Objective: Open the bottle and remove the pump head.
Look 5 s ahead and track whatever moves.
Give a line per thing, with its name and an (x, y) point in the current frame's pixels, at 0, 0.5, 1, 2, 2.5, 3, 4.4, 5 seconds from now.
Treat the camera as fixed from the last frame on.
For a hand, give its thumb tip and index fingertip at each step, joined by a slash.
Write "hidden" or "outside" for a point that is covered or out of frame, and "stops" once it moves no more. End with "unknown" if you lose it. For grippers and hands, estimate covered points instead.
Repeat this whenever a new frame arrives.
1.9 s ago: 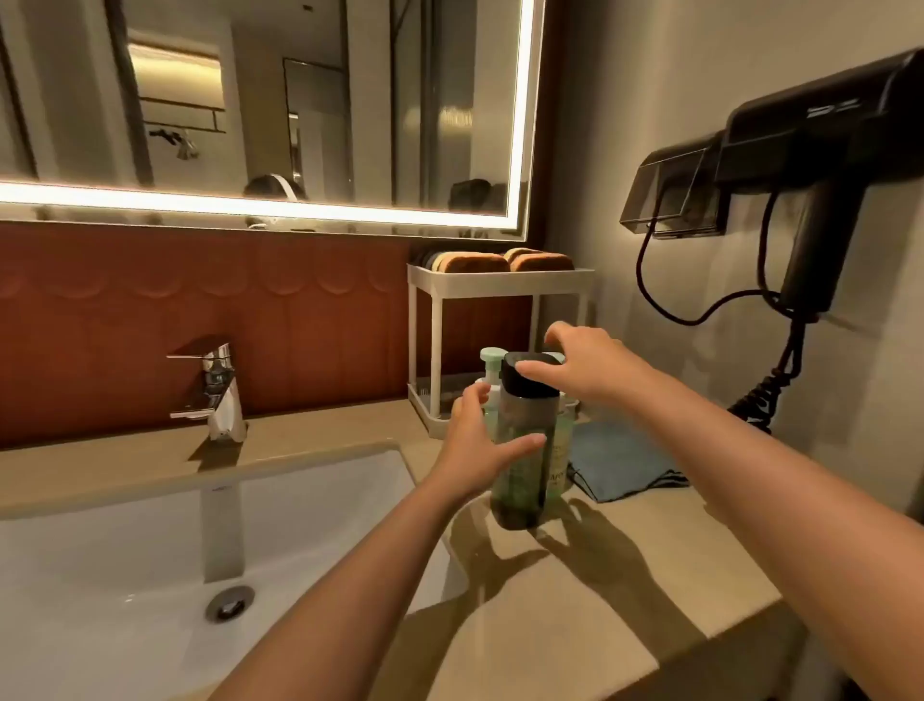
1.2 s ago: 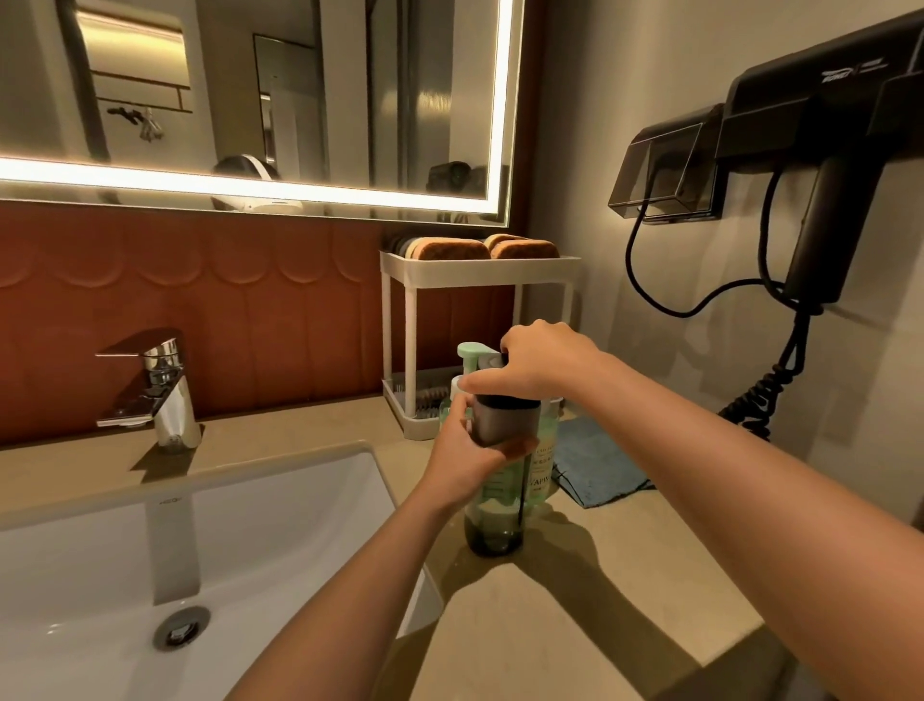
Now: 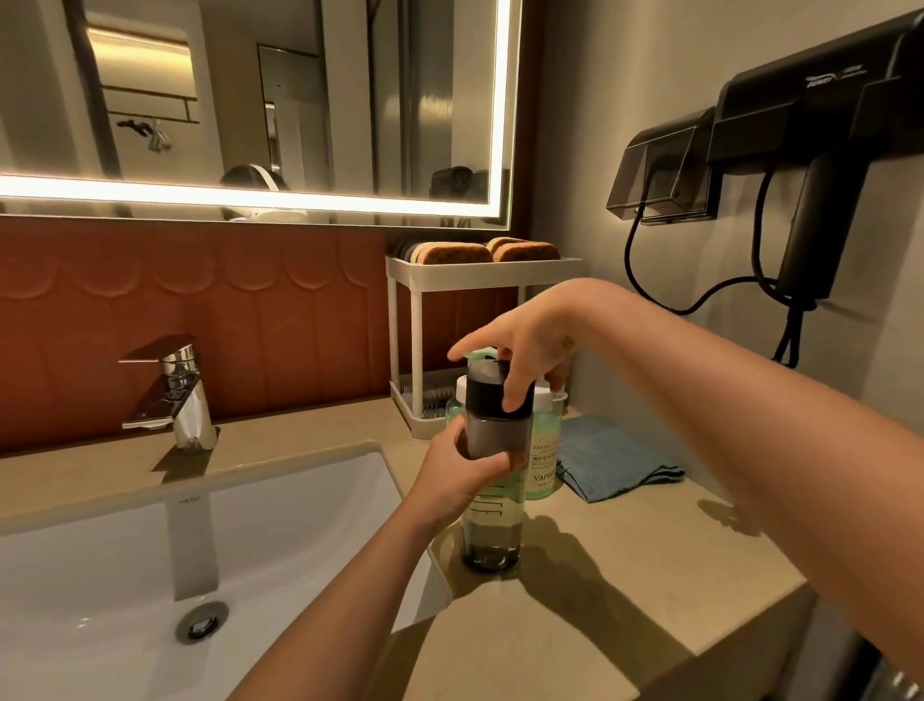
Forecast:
tall gray translucent bottle: (495, 486) (495, 488) (495, 492) (481, 488) (457, 455) (440, 435) (435, 411) (435, 411)
black bottle cap: (498, 390) (498, 393) (498, 397) (570, 381) (635, 534) (610, 580) stops
mint green soap bottle: (543, 451) (543, 451) (543, 451) (543, 451) (543, 451) (543, 451) (507, 533) (503, 554)
green and white pump head: hidden hidden hidden (534, 381) (534, 381) (534, 381) (512, 425) (506, 437)
left hand: (521, 449)/(502, 415) (520, 453)/(505, 416) (524, 461)/(502, 415) (510, 455)/(484, 413) (486, 421)/(445, 389) (466, 405)/(423, 377) (521, 501)/(475, 425) (536, 545)/(507, 463)
right hand: (493, 408)/(453, 359) (488, 411)/(463, 372) (454, 412)/(483, 378) (530, 389)/(522, 335) (577, 525)/(611, 499) (560, 485)/(583, 441) (483, 461)/(488, 424) (455, 470)/(469, 449)

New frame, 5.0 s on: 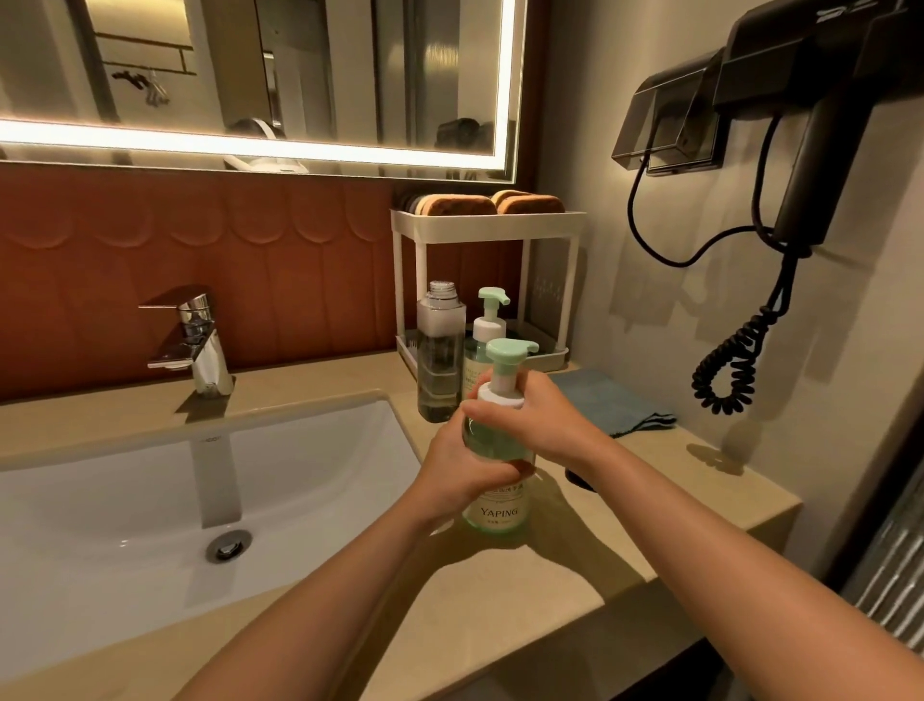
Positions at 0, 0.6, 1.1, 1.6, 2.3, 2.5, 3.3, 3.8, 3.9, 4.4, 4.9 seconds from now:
green and white pump head: (504, 374) (502, 378) (503, 378) (502, 383) (504, 384) (505, 385) (506, 382) (505, 381) (505, 384) (507, 379) (547, 327)
right hand: (457, 404)/(470, 387) (473, 423)/(464, 406) (450, 418)/(485, 374) (489, 421)/(488, 377) (476, 425)/(486, 380) (482, 434)/(493, 364) (468, 419)/(497, 372) (469, 423)/(490, 371) (484, 434)/(487, 372) (481, 419)/(490, 372) (532, 368)/(525, 327)

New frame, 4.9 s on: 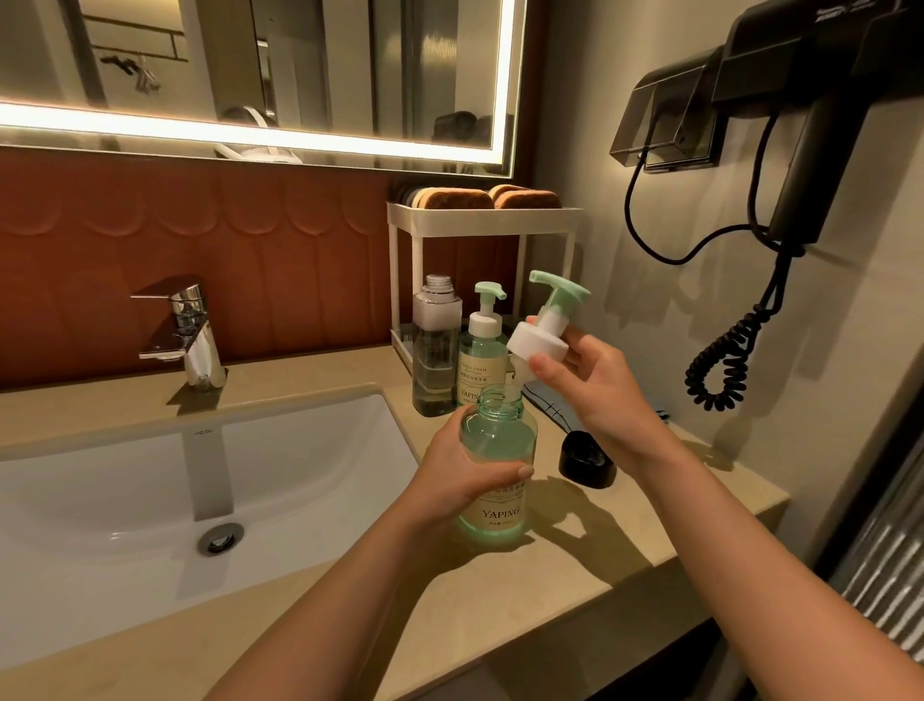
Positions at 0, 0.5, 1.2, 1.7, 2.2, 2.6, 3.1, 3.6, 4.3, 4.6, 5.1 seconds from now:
mint green soap bottle: (495, 474) (492, 467) (471, 441) (455, 409) (447, 396) stops
green and white pump head: (546, 321) (599, 308) (637, 316) (601, 309) (561, 402) (549, 410) (543, 411) (543, 411) hidden hidden hidden
mint green soap bottle: (481, 369) (481, 369) (481, 369) (481, 369) (481, 369) (481, 369) (482, 363) (491, 379) (496, 445) (492, 483) (493, 479)
green and white pump head: (487, 309) (487, 309) (487, 309) (487, 309) (487, 309) (487, 309) (485, 306) (500, 318) (506, 358) (499, 378) (500, 380)
left hand: (532, 471)/(498, 406) (524, 464)/(490, 400) (502, 434)/(463, 382) (483, 399)/(437, 362) (474, 384)/(425, 352) (473, 382)/(423, 349) (469, 386)/(424, 349) (465, 387)/(420, 350) (500, 431)/(444, 363) (527, 468)/(481, 393) (526, 474)/(494, 409)
right hand: (529, 362)/(523, 321) (575, 336)/(568, 314) (623, 318)/(617, 314) (588, 322)/(593, 311) (558, 418)/(558, 393) (547, 422)/(550, 395) (470, 326)/(485, 303) (485, 343)/(486, 325) (486, 398)/(488, 358) (472, 415)/(481, 373) (455, 420)/(463, 400)

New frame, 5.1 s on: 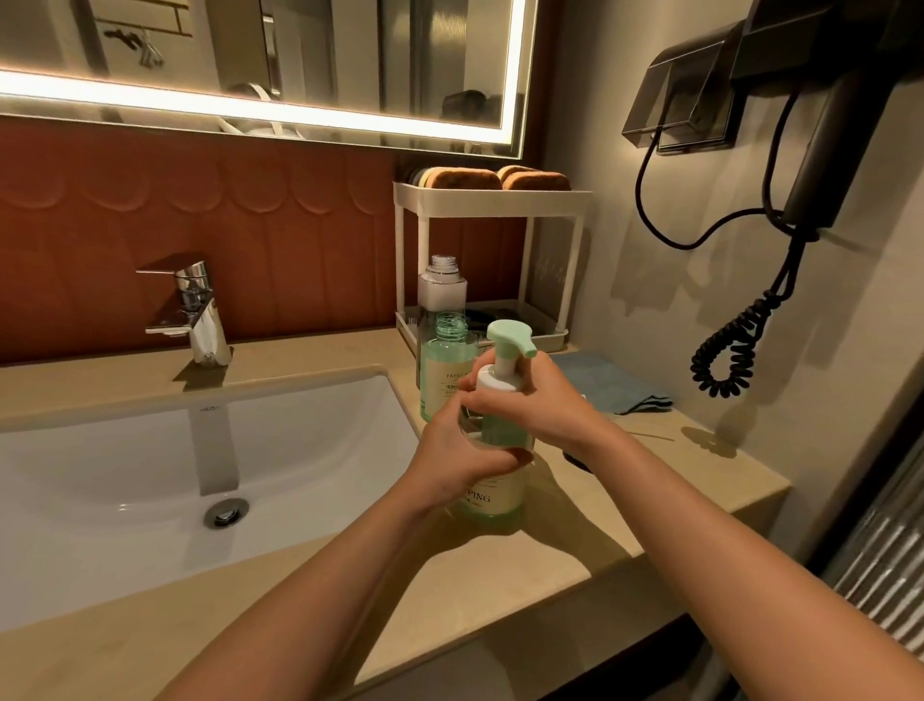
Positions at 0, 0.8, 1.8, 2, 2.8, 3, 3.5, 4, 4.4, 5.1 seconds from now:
green and white pump head: (504, 358) (507, 367) (511, 362) (510, 361) (508, 360) (508, 359) (506, 360) (530, 321) (587, 302) (661, 304)
right hand: (458, 400)/(467, 380) (503, 397)/(506, 368) (490, 409)/(486, 346) (459, 401)/(497, 349) (485, 406)/(492, 341) (465, 397)/(504, 350) (464, 397)/(499, 357) (504, 356)/(511, 324) (565, 327)/(565, 297) (642, 309)/(633, 300)

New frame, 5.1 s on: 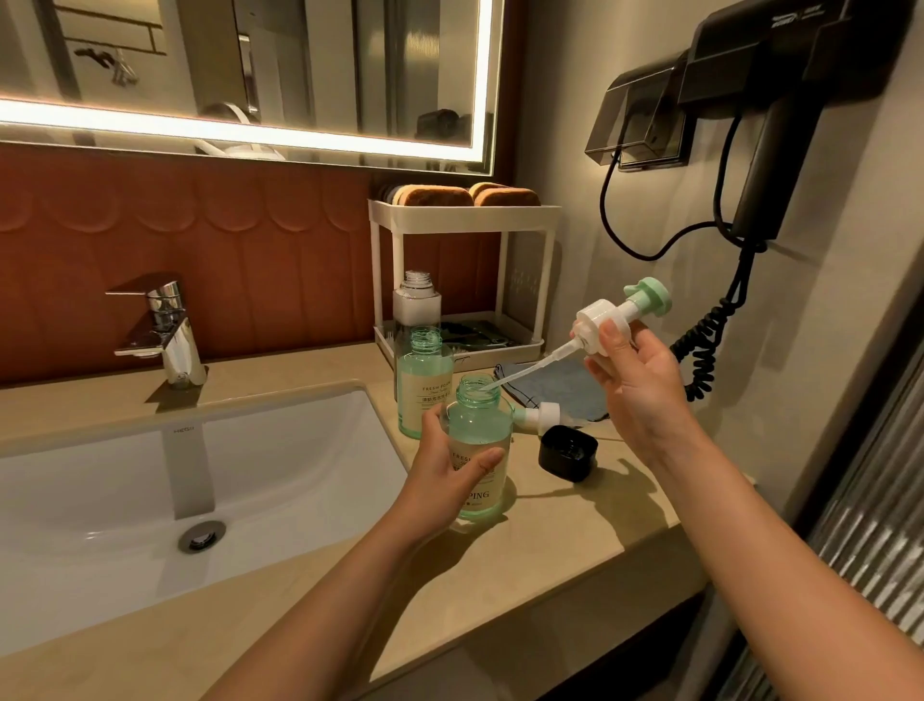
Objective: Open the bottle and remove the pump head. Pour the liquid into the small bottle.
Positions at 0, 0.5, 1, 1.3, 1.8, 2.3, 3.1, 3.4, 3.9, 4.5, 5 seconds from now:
mint green soap bottle: (478, 455) (470, 430) (472, 408) (475, 400) (480, 394) (481, 395) (481, 395) hidden hidden hidden hidden
green and white pump head: (618, 315) (627, 328) (551, 415) (529, 463) (517, 456) (506, 457) hidden hidden hidden hidden hidden
left hand: (499, 448)/(460, 396) (494, 422)/(451, 378) (490, 399)/(441, 369) (489, 406)/(447, 370) (477, 411)/(457, 403) (449, 481)/(439, 472) outside outside unknown
right hand: (603, 319)/(596, 311) (614, 324)/(605, 326) (538, 438)/(549, 427) (537, 485)/(533, 447) (515, 476)/(519, 430) (485, 469)/(483, 435) outside outside unknown

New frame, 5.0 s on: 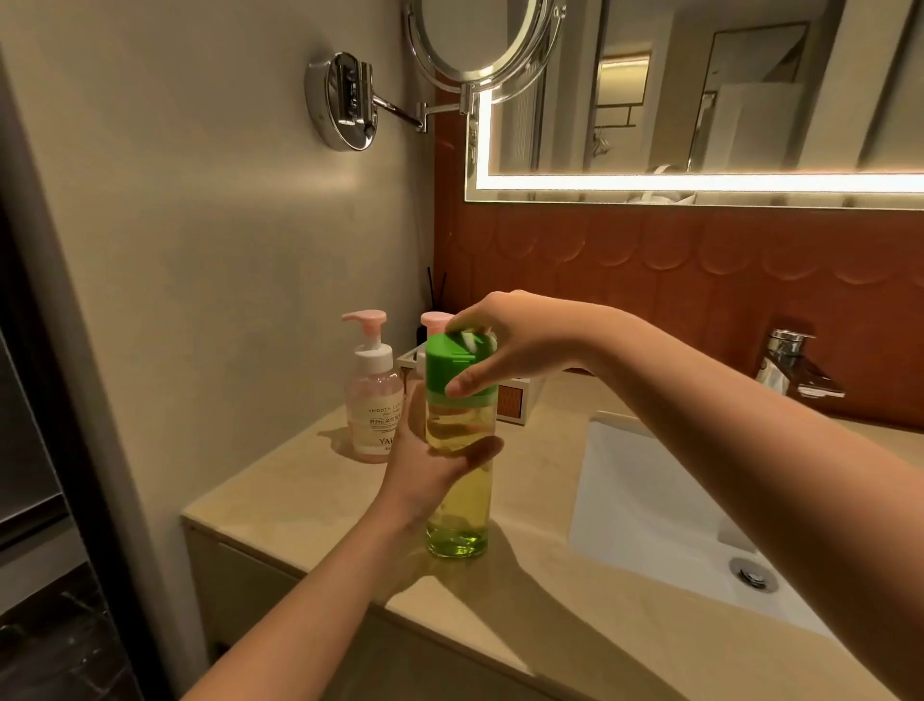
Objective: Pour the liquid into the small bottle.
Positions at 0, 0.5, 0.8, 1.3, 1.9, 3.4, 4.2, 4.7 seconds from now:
tall yellow-green bottle: (459, 473) (468, 473) (470, 474) (478, 472) (477, 470) (479, 461) (497, 409) (497, 389)
bright green bottle cap: (459, 364) (462, 364) (471, 365) (483, 366) (480, 360) (496, 323) (573, 402) (545, 461)
left hand: (504, 442)/(463, 384) (511, 432)/(465, 379) (509, 445)/(471, 388) (529, 438)/(478, 385) (526, 435)/(479, 384) (527, 442)/(480, 385) (527, 385)/(468, 344) (519, 371)/(457, 338)
right hand: (435, 376)/(431, 328) (404, 357)/(455, 333) (450, 375)/(429, 333) (433, 367)/(467, 342) (457, 379)/(457, 346) (491, 357)/(452, 306) (556, 418)/(565, 372) (526, 474)/(541, 436)

